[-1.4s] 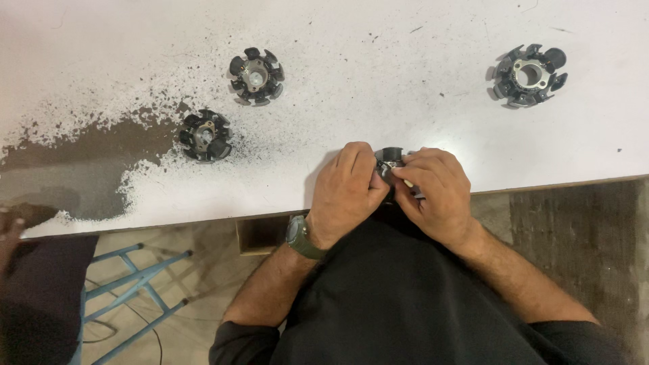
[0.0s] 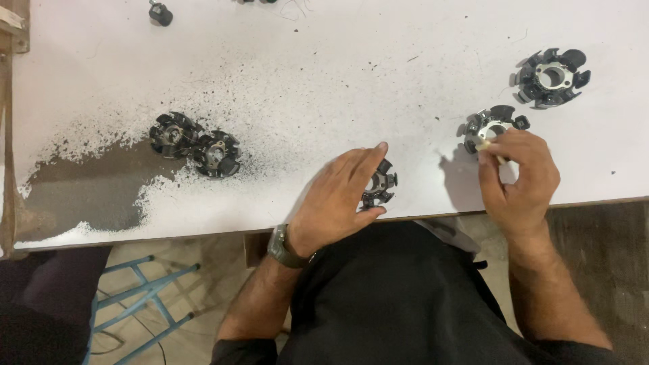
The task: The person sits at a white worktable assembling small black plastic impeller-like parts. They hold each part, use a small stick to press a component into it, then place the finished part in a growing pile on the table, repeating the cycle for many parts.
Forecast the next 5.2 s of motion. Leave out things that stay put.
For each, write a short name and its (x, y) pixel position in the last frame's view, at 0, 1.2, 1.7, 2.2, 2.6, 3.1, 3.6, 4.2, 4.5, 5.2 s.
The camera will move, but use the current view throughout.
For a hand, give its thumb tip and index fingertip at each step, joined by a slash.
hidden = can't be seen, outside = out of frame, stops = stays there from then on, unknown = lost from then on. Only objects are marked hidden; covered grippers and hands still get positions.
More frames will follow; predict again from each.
black finned ring part with metal hub: (493, 133) (467, 143) stops
black finned ring part with metal hub: (373, 184) (370, 182) (372, 183) (373, 183) (368, 187) (370, 188) (373, 192) (377, 192) (378, 191) (481, 138)
black finned ring part with metal hub: (216, 154) (216, 154) (216, 154) (216, 154) (216, 154) (216, 154) (216, 154) (216, 154) (216, 154) (253, 164)
small pale-handled blade tool: (489, 149) (400, 190) (398, 187) (398, 192) (409, 183) (400, 181) (395, 190) (394, 192) (388, 188) (509, 123)
left hand: (381, 213)/(380, 142) (375, 187)/(371, 175) (380, 185)/(374, 182) (373, 183)/(370, 178) (363, 178)/(353, 161) (364, 187)/(366, 180) (365, 182)/(365, 170) (367, 190)/(365, 179) (369, 192)/(367, 175) (283, 185)/(204, 143)
right hand: (481, 151)/(489, 147) (393, 190)/(394, 178) (391, 187)/(392, 178) (391, 188)/(390, 180) (400, 184)/(405, 175) (390, 180)/(395, 173) (388, 193)/(388, 181) (387, 192)/(392, 186) (389, 189)/(391, 187) (508, 138)/(515, 136)

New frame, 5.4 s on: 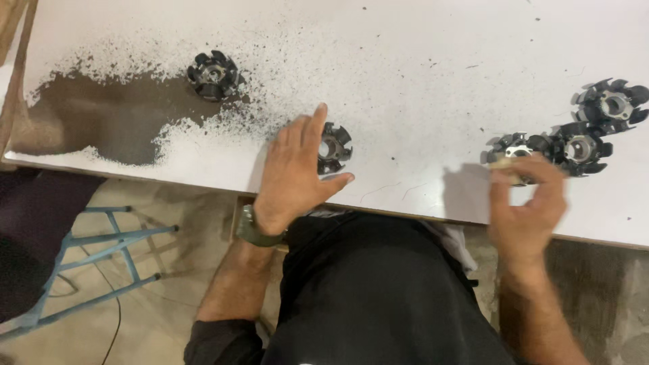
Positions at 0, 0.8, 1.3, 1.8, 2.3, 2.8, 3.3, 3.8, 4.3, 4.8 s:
black finned ring part with metal hub: (328, 148) (385, 176) (382, 176) (384, 178) (383, 179) (381, 180) (386, 183) (388, 184) (389, 186) (443, 170)
small pale-handled blade tool: (502, 163) (411, 184) (404, 187) (409, 187) (410, 188) (413, 179) (412, 177) (402, 190) (402, 193) (460, 166)
left hand: (345, 178)/(312, 101) (386, 182)/(381, 164) (380, 182)/(380, 172) (383, 180)/(379, 174) (382, 176)/(374, 168) (370, 172)/(370, 158) (373, 183)/(380, 174) (374, 176)/(377, 164) (375, 184)/(377, 174) (354, 146)/(329, 105)
right hand: (495, 170)/(503, 169) (403, 186)/(409, 177) (398, 186)/(401, 178) (404, 188)/(409, 180) (405, 186)/(407, 177) (405, 178)/(411, 171) (401, 175)/(406, 169) (393, 189)/(397, 179) (392, 189)/(397, 182) (453, 166)/(461, 160)

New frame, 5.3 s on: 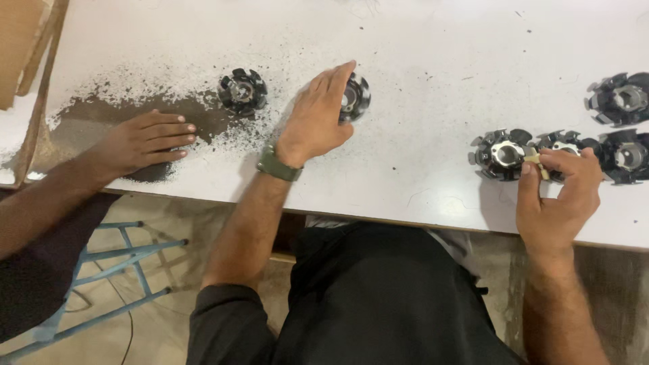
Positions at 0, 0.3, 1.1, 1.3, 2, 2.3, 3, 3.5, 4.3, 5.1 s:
black finned ring part with metal hub: (348, 97) (363, 118) (410, 192) (410, 189) (412, 189) (414, 189) (414, 191) stops
small pale-handled blade tool: (536, 162) (530, 175) (436, 196) (435, 196) (429, 206) (430, 207) (431, 203) (432, 208) (436, 196) (429, 201)
left hand: (349, 128)/(349, 60) (381, 157)/(358, 77) (395, 180)/(383, 181) (380, 176)/(373, 161) (403, 194)/(404, 181) (405, 194)/(407, 181) (413, 198)/(410, 188) (405, 194)/(406, 187) (397, 190)/(399, 185) (397, 188)/(397, 182)
right hand: (533, 167)/(542, 169) (523, 176)/(539, 177) (428, 194)/(436, 189) (428, 194)/(437, 189) (421, 206)/(428, 195) (421, 207)/(429, 194) (423, 201)/(427, 191) (424, 203)/(426, 195) (427, 193)/(436, 186) (418, 199)/(424, 190)

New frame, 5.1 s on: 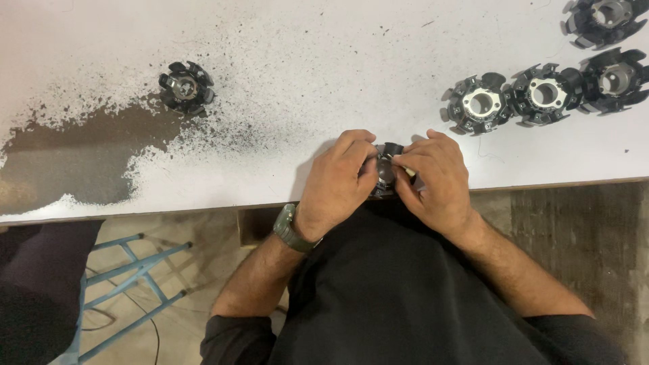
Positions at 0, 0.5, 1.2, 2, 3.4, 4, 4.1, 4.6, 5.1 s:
black finned ring part with metal hub: (186, 87) (186, 87) (190, 84) (369, 160) (370, 158) stops
black finned ring part with metal hub: (384, 169) (388, 170) (494, 78) (498, 74) stops
small pale-handled blade tool: (407, 169) (405, 173) (512, 69) (426, 158) (394, 166) (397, 166) stops
left hand: (371, 161)/(370, 155) (374, 169)/(372, 159) (206, 77)/(126, 55) (379, 196)/(360, 129) (378, 165)/(374, 156) stops
right hand: (395, 169)/(399, 159) (394, 169)/(395, 161) (511, 71)/(516, 65) (427, 164)/(437, 152) (388, 166)/(390, 153) (392, 167)/(392, 157) stops

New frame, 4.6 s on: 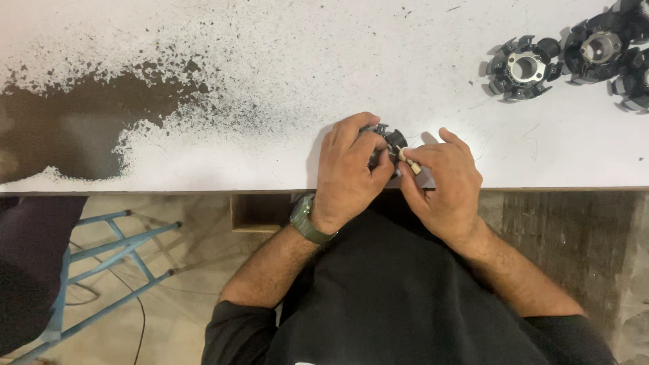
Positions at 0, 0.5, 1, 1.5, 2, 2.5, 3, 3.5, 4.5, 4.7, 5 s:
black finned ring part with metal hub: (383, 149) (384, 149) (385, 150) (385, 150) (387, 150) (387, 150) (382, 153) (381, 153) (389, 158) (392, 155) (492, 122)
small pale-handled blade tool: (411, 162) (410, 161) (411, 162) (411, 163) (414, 164) (411, 160) (430, 156) (414, 148) (403, 159) (397, 146) (510, 111)
left hand: (385, 155)/(381, 149) (386, 154)/(381, 149) (385, 155)/(380, 149) (385, 154)/(380, 149) (385, 154)/(383, 144) (383, 151)/(381, 145) (377, 149)/(372, 124) (369, 151)/(370, 144) (372, 152)/(373, 140) (381, 160)/(381, 147) (274, 75)/(198, 22)
right hand: (403, 163)/(409, 153) (403, 161)/(406, 152) (402, 162)/(407, 152) (402, 161)/(407, 151) (406, 161)/(410, 153) (404, 157)/(404, 150) (422, 158)/(429, 149) (403, 148)/(410, 139) (392, 157)/(395, 147) (399, 156)/(397, 148) (497, 115)/(505, 109)

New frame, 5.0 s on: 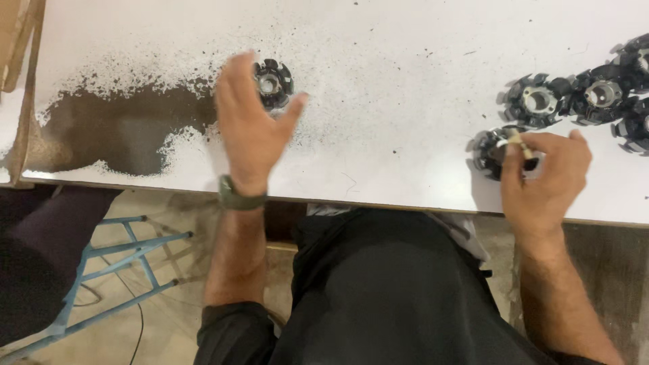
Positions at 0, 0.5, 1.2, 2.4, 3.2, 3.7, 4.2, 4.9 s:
black finned ring part with metal hub: (502, 152) (542, 162) stops
black finned ring part with metal hub: (269, 84) (353, 149) (406, 177) (408, 175) (404, 176) (407, 180) stops
small pale-handled blade tool: (519, 144) (487, 167) (428, 188) (427, 188) (433, 176) (427, 184) (424, 184) (425, 190)
left hand: (308, 96)/(250, 48) (368, 180)/(346, 99) (402, 178)/(402, 162) (401, 177)/(399, 171) (392, 171)/(392, 162) (400, 166)/(397, 159) (395, 171)/(395, 160) (394, 180)/(397, 161)
right hand: (508, 147)/(514, 142) (483, 168)/(496, 165) (422, 188)/(427, 178) (420, 184)/(422, 175) (422, 174)/(429, 166) (417, 184)/(422, 174) stops

